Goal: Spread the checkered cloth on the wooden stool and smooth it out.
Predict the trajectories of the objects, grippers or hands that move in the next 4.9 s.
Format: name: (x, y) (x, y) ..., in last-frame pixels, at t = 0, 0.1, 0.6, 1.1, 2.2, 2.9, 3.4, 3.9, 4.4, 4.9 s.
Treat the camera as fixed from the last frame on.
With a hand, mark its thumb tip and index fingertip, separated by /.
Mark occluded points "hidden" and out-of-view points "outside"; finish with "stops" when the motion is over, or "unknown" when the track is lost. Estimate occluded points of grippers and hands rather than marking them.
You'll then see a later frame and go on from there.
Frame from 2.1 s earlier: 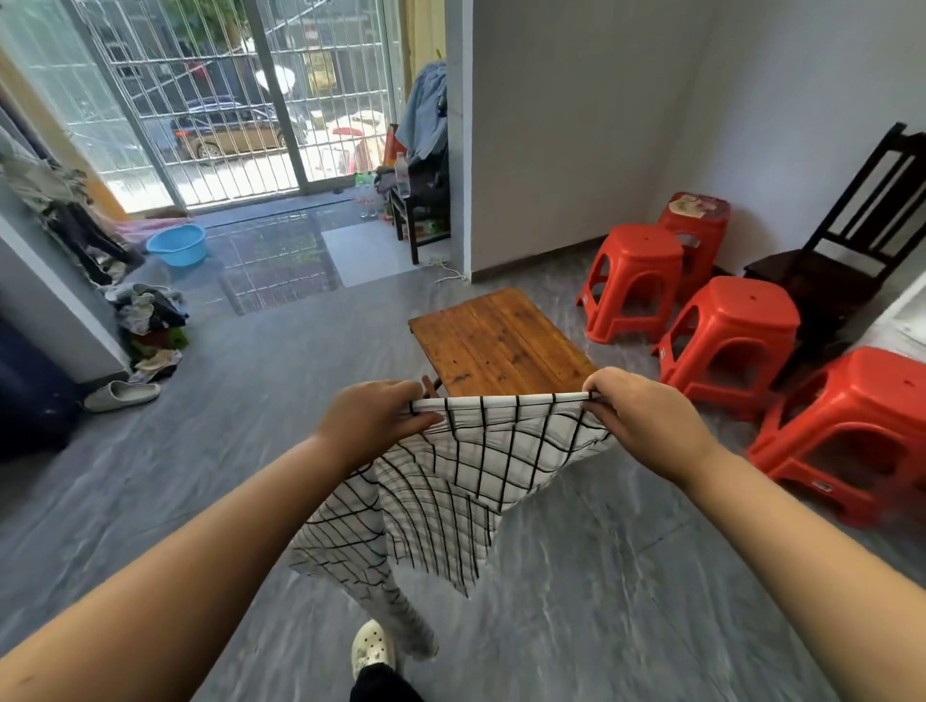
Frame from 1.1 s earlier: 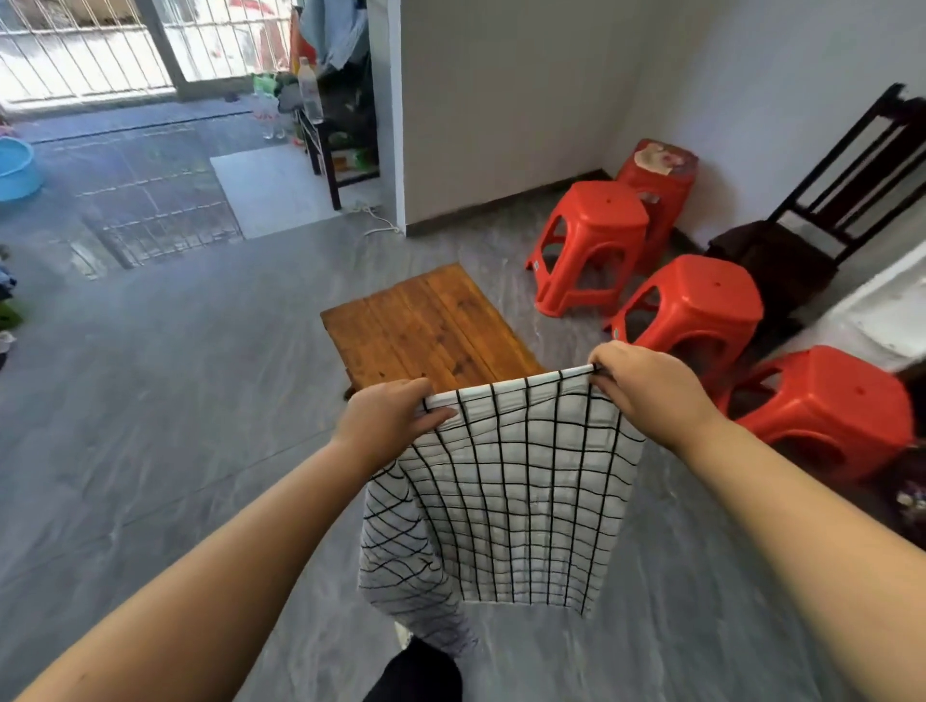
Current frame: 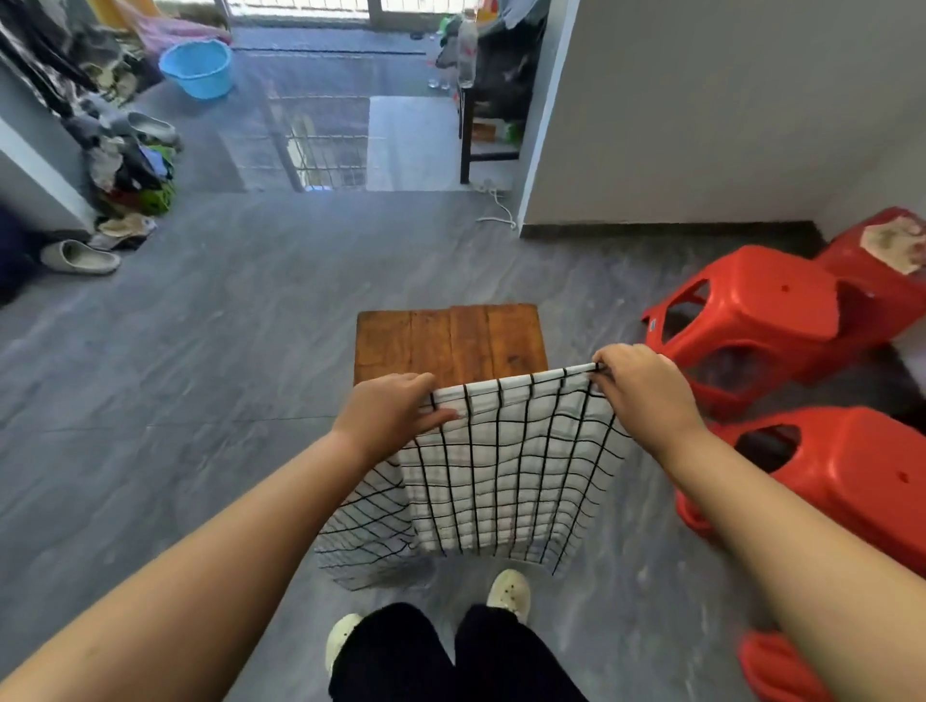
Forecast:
white checkered cloth: (485, 470) (498, 459) (491, 405) (489, 376) (476, 376) (470, 380) (460, 399) (446, 413) (448, 412) (436, 401)
left hand: (458, 416)/(419, 406) (469, 405)/(430, 398) (465, 338)/(441, 331) (458, 324)/(447, 310) (459, 308)/(446, 295) (448, 316)/(436, 297) (404, 383)/(383, 362) (380, 444)/(349, 428) (366, 454)/(351, 448) (350, 428)/(348, 432)
right hand: (594, 376)/(600, 372) (593, 364)/(601, 361) (572, 318)/(578, 311) (543, 307)/(543, 304) (522, 298)/(523, 298) (473, 349)/(468, 330) (438, 364)/(423, 345) (402, 397)/(378, 382) (399, 390)/(390, 388) (405, 360)/(402, 365)

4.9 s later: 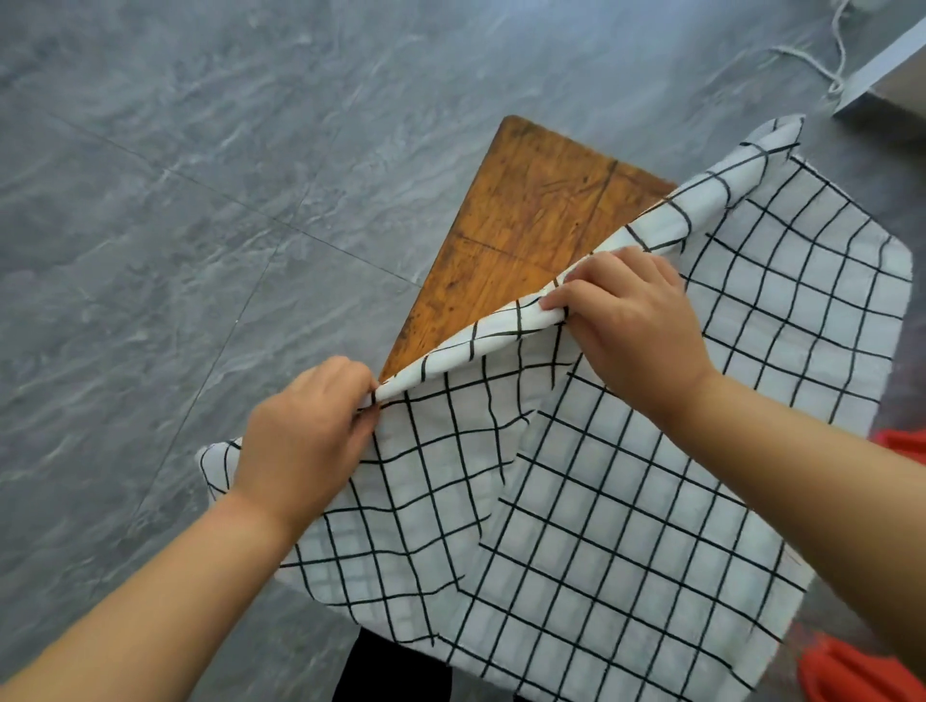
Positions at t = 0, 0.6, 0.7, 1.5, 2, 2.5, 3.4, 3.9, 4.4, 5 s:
white checkered cloth: (600, 449) (641, 499) (638, 503) (640, 497) (641, 496) (649, 508) (549, 432) (550, 354) (540, 366) (547, 386)
left hand: (369, 399)/(361, 403) (496, 568)/(505, 528) (504, 562)/(503, 507) (504, 474)/(522, 429) (529, 468)/(518, 375) (560, 424)/(534, 417) (405, 205)/(352, 188) (337, 100)/(270, 85) (327, 125)/(267, 115) (348, 138)/(292, 136)
right hand: (570, 294)/(556, 298) (653, 454)/(628, 436) (656, 457)/(619, 435) (592, 381)/(592, 336) (586, 386)/(596, 386) (634, 408)/(637, 405) (580, 202)/(583, 206) (569, 133)/(594, 77) (576, 263)/(639, 207) (604, 303)/(639, 255)

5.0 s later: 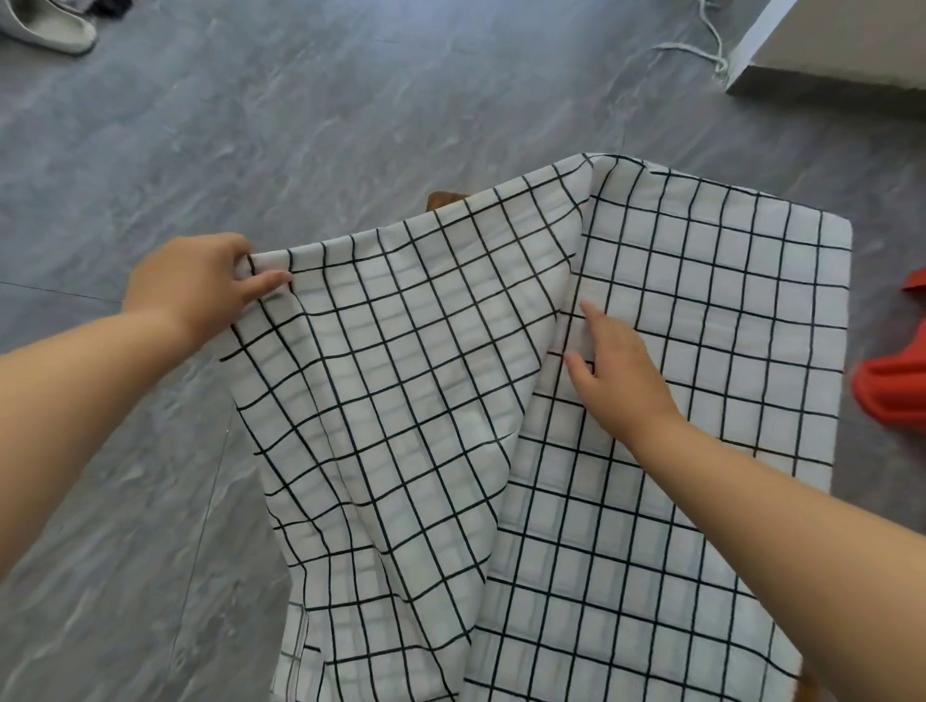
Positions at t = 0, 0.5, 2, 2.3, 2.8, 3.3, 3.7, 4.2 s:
white checkered cloth: (535, 441) (561, 468) (479, 434) (502, 448) (506, 428) (464, 379) (454, 313) (495, 310)
left hand: (289, 266)/(238, 283) (329, 300)/(311, 301) (225, 206)/(200, 198) (248, 205)/(225, 201) (248, 207)/(240, 208) (248, 163)/(228, 155) (213, 102)/(196, 96) (312, 156)/(346, 115)
right hand: (566, 346)/(585, 293) (564, 422)/(574, 368) (386, 468)/(408, 451) (404, 468)/(434, 425) (373, 456)/(416, 433) (373, 414)/(373, 426) (372, 348)/(410, 341) (409, 342)/(456, 303)

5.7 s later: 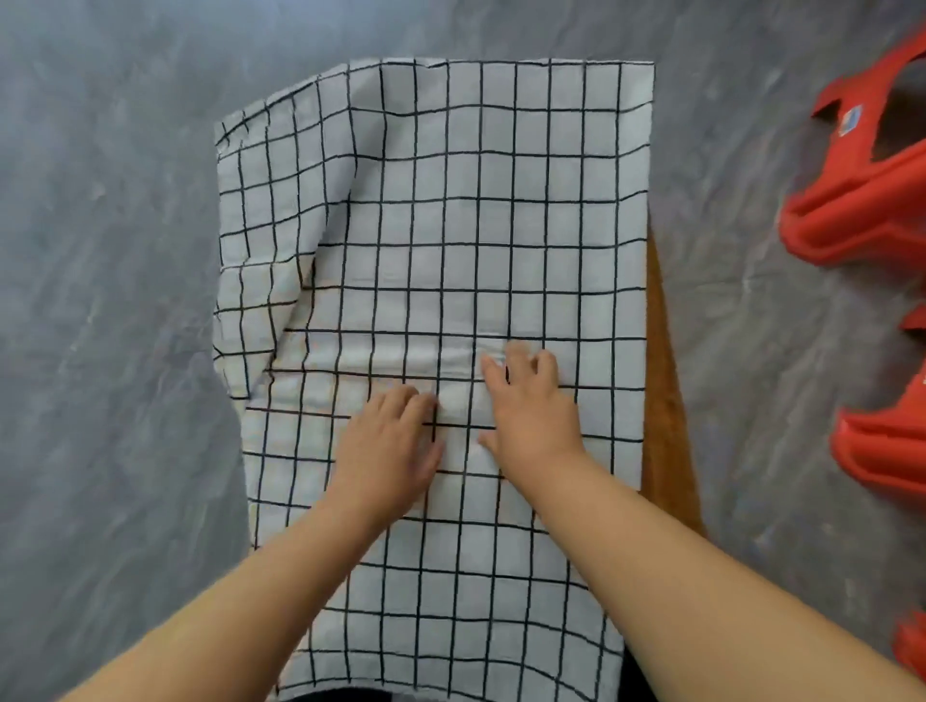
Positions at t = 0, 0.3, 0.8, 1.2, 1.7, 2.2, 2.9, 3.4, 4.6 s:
white checkered cloth: (441, 347) (451, 358) (430, 381) (458, 396) (472, 423) (495, 425) (534, 401) (538, 380) (493, 387)
left hand: (438, 443)/(426, 401) (473, 438)/(437, 408) (579, 498)/(567, 494) (645, 519)/(586, 505) (625, 589)/(598, 553) (633, 595)/(614, 575) (767, 547)/(752, 525) (790, 560)/(758, 526) (654, 466)/(574, 466)
right hand: (478, 425)/(486, 343) (540, 443)/(503, 360) (538, 445)/(501, 365) (674, 380)/(618, 388) (648, 365)/(615, 379) (640, 342)/(611, 364) (730, 281)/(704, 313) (757, 304)/(730, 333) (618, 323)/(547, 285)

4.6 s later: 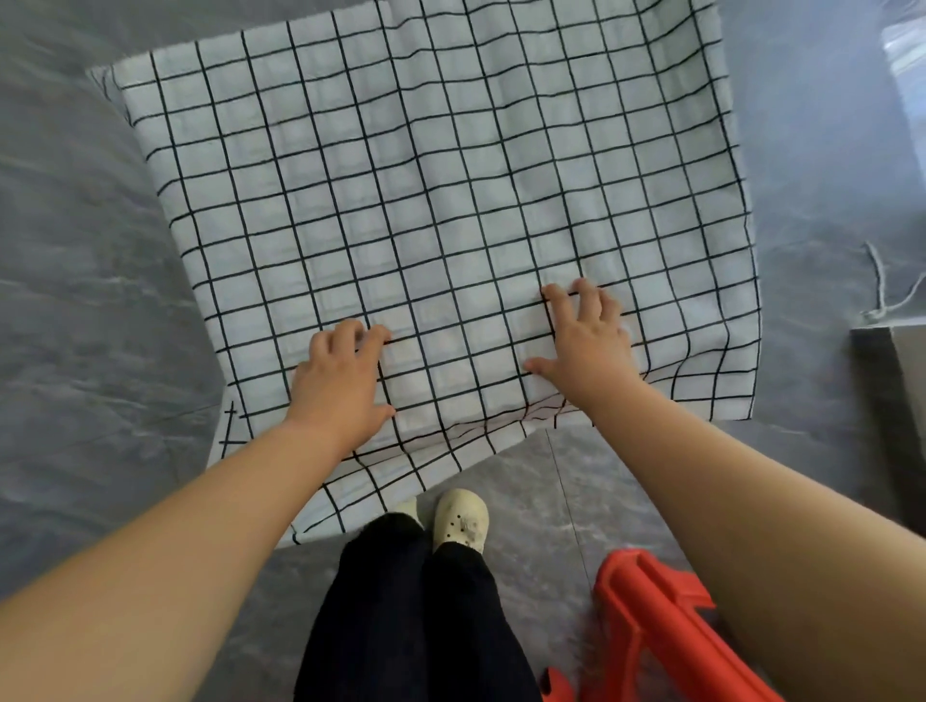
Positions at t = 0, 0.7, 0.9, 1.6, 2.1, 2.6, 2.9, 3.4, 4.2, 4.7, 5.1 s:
white checkered cloth: (449, 239) (454, 204) (465, 190) (543, 168) (549, 154) (505, 176) (501, 158) (500, 152) (508, 147) (475, 185) (468, 211)
left hand: (398, 403)/(385, 329) (493, 288)/(482, 222) (571, 254)/(565, 179) (690, 259)/(699, 159) (636, 115)/(617, 55) (606, 106)/(578, 51) (605, 109)/(576, 54) (602, 110)/(573, 59) (596, 116)/(572, 61) (596, 99)/(576, 81) (315, 141)/(260, 81)
right hand: (524, 355)/(551, 282) (532, 257)/(552, 241) (685, 137)/(729, 90) (741, 166)/(747, 184) (756, 22)/(762, 54) (704, 29)/(705, 41) outside outside outside (577, 25)/outside (496, 53)/outside

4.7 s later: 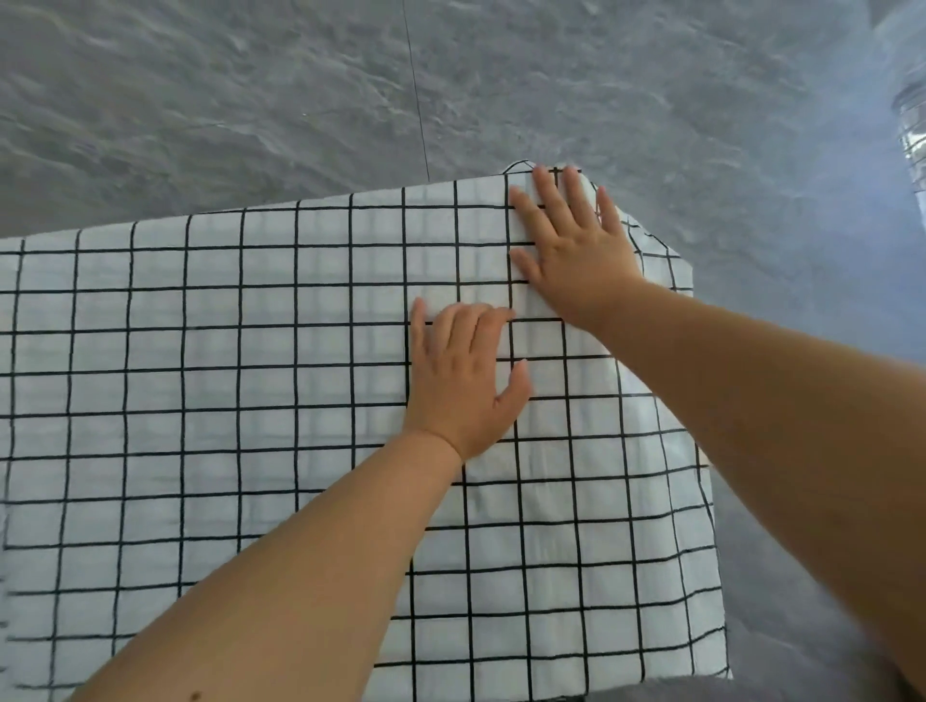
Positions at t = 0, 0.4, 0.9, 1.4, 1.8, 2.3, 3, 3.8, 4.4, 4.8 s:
white checkered cloth: (362, 434) (340, 478) (251, 485) (213, 486) (222, 487) (196, 499) (193, 501) (258, 469) (235, 479) (203, 486)
left hand: (518, 360)/(506, 319) (161, 374)/(97, 306) outside outside/(17, 466) outside outside outside outside/(20, 358) outside outside
right hand: (518, 248)/(524, 185) (405, 285)/(389, 211) (93, 413)/(94, 337) (98, 414)/(92, 339) (97, 414)/(93, 339) (69, 462)/(58, 381) (86, 402)/(75, 321) (149, 295)/(171, 222) (142, 299)/(162, 224) (110, 331)/(130, 253)

